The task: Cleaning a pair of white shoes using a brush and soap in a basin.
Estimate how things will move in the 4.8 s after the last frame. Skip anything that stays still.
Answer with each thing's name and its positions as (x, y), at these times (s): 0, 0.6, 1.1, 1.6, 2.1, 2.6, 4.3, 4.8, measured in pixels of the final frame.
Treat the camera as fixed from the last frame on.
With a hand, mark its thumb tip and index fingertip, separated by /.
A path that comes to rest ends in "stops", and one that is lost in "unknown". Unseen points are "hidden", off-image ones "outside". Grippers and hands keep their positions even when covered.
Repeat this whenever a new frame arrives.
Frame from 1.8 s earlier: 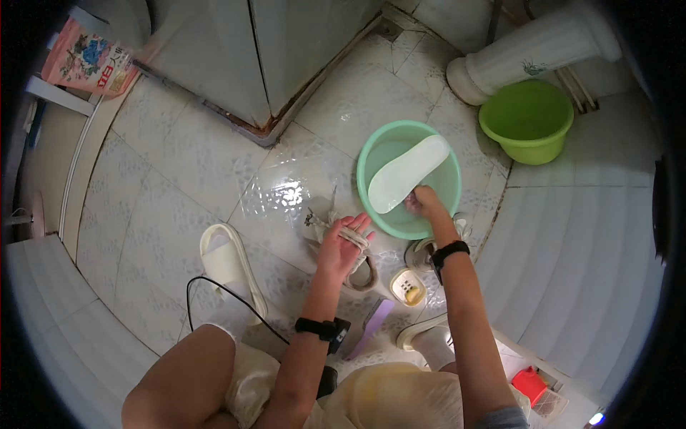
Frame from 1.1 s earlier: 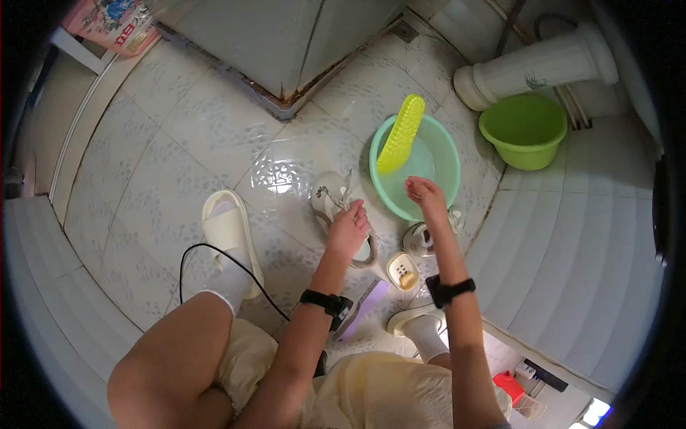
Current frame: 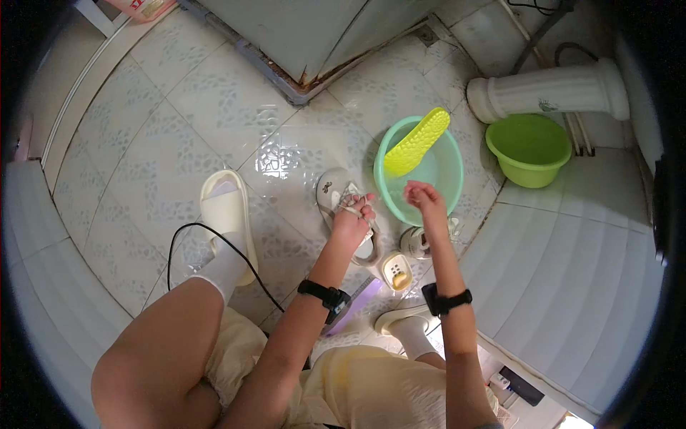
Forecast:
white lace-up sneaker: (347, 214) (349, 213) (345, 206) (347, 213) (358, 231) (352, 252) (352, 251) (358, 252)
small yellow soap bar: (400, 280) (400, 280) hidden hidden hidden hidden hidden (374, 280)
left hand: (362, 198)/(358, 197) (363, 188)/(368, 203) (359, 205)/(376, 192) (365, 221)/(379, 214) (350, 230)/(343, 244) (341, 262)/(344, 250) (325, 249)/(349, 238) (339, 251)/(360, 254)
right hand: (416, 189)/(410, 183) (403, 188)/(399, 195) (354, 204)/(359, 187) (363, 206)/(375, 188) (415, 266)/(413, 256) (401, 269)/(405, 267) (335, 264)/(339, 244) (386, 259)/(374, 249)

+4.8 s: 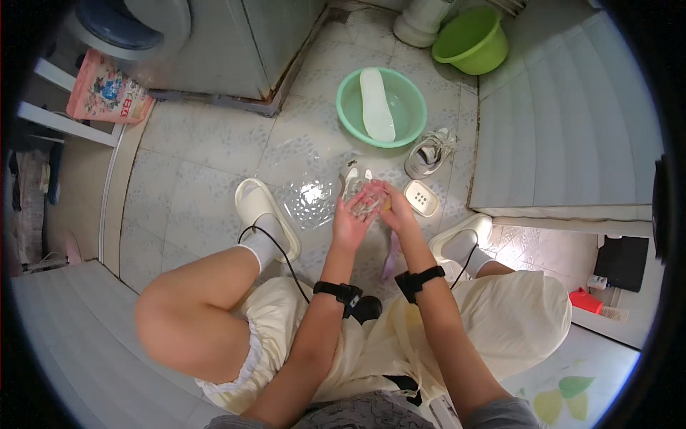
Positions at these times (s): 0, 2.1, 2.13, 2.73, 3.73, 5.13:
white lace-up sneaker: (357, 189) (356, 231) (356, 231) (286, 223) (345, 217) (358, 225)
small yellow soap bar: (384, 205) (418, 206) stops
left hand: (341, 195)/(361, 190) (333, 195)/(329, 196) (337, 196)/(333, 197) (295, 194)/(293, 181) (360, 189)/(361, 181) (357, 212)/(360, 219)
right hand: (382, 182)/(370, 180) (342, 214)/(348, 221) (342, 215)/(348, 222) (299, 188)/(285, 185) (368, 195)/(355, 187) (376, 204)/(372, 210)

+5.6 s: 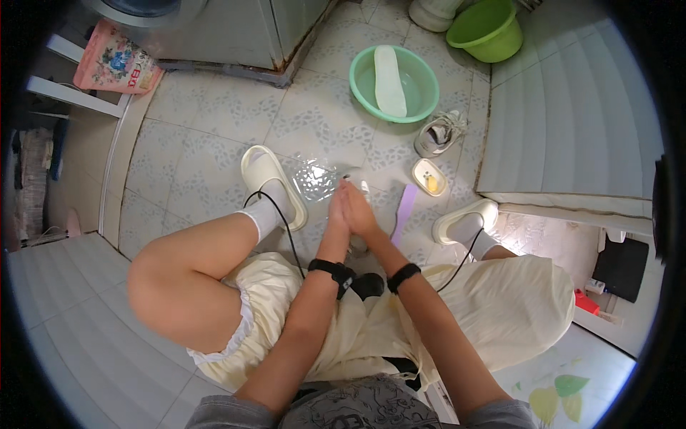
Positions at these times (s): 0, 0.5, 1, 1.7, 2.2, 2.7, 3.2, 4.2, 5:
white lace-up sneaker: (359, 206) (368, 200) (381, 206) (382, 200) (369, 184) (376, 190) (376, 181) (372, 180) (379, 183)
left hand: (340, 183)/(353, 182) (359, 175)/(369, 175) (373, 185)/(376, 181) (389, 200)/(381, 193) (349, 176)/(358, 167) (361, 181)/(365, 169) (377, 186)/(387, 172) (376, 181)/(383, 171) (395, 195)/(393, 185)
right hand: (343, 192)/(341, 182) (372, 188)/(370, 178) (405, 178)/(396, 180) (412, 171)/(412, 169) (357, 194)/(356, 178) (361, 184)/(368, 166) (371, 180)/(380, 162) (378, 170)/(377, 174) (400, 169)/(399, 174)

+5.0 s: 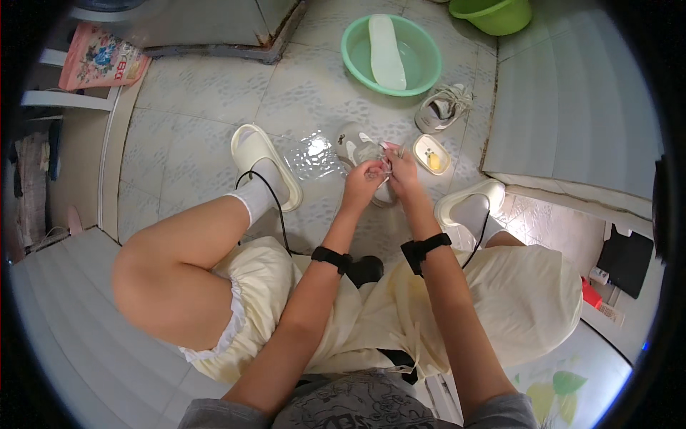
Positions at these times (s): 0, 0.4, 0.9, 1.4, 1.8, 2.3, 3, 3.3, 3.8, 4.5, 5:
white lace-up sneaker: (366, 161) (367, 161) (374, 171) (375, 160) (375, 165) (377, 172) (382, 172) (381, 179) (380, 190) stops
left hand: (383, 173)/(381, 162) (389, 181)/(378, 156) (390, 157)/(382, 155) (399, 138)/(393, 150) (375, 116)/(378, 119) (351, 124)/(353, 119) (380, 187)/(382, 176) (399, 193)/(402, 175) (390, 172)/(394, 181) (372, 161)/(377, 169) (389, 165)/(398, 165)
right hand: (388, 145)/(388, 150) (413, 133)/(409, 148) (423, 126)/(414, 129) (378, 165)/(388, 139) (382, 149)/(378, 154) (400, 142)/(394, 159) (418, 149)/(415, 159) (416, 157)/(411, 166) (416, 151)/(405, 158) (355, 184)/(364, 188) (395, 162)/(404, 169)

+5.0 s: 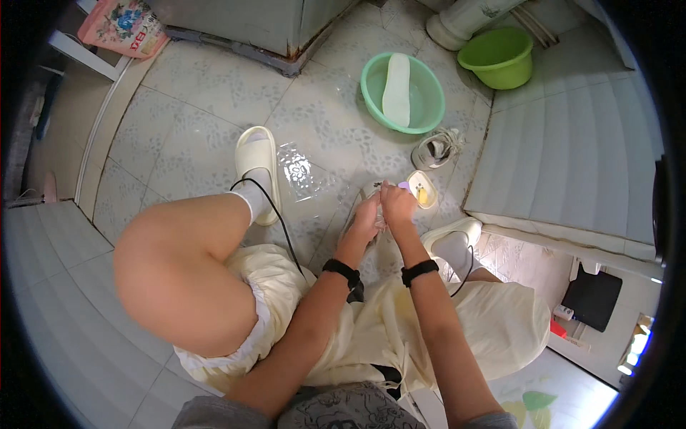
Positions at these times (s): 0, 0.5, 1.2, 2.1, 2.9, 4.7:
white lace-up sneaker: (368, 212) (367, 211) (362, 220) (362, 221) (342, 219) (359, 204)
left hand: (374, 191)/(382, 192) (373, 192)/(381, 200) (379, 209)/(376, 209) (366, 191)/(365, 205) (330, 186)/(330, 197) (362, 195)/(361, 191)
right hand: (381, 190)/(388, 196) (376, 193)/(381, 208) (409, 189)/(399, 190) (377, 198)/(372, 199) (347, 229)/(353, 215) (375, 193)/(369, 197)

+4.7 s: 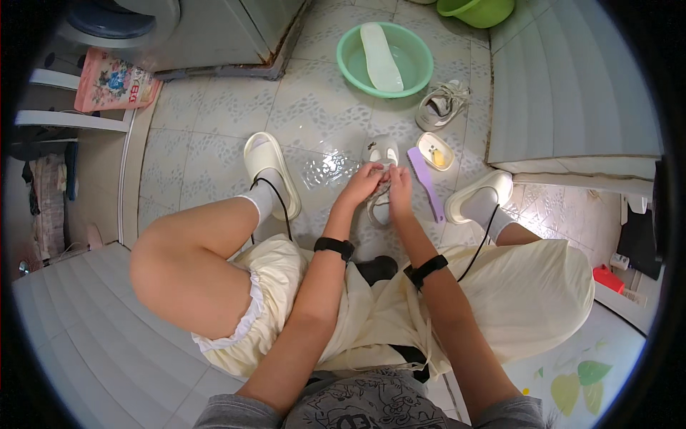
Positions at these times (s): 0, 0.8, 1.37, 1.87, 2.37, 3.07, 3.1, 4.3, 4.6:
white lace-up sneaker: (381, 180) (397, 182) (388, 185) (390, 188) (395, 192) (396, 196) (397, 196) (400, 198) (403, 196)
left hand: (381, 171)/(381, 167) (404, 197)/(403, 187) (401, 196)/(396, 186) (400, 189)/(397, 191) (396, 201)/(395, 205) (395, 175)/(398, 171) (395, 174)/(397, 170) (385, 176)/(387, 180) (407, 211)/(408, 217)
right hand: (394, 166)/(389, 171) (421, 168)/(421, 173) (425, 160)/(417, 173) (416, 169)/(415, 170) (427, 172)/(422, 182) (404, 171)/(404, 172) (404, 171)/(404, 172) (429, 167)/(423, 175) (435, 169)/(426, 175)

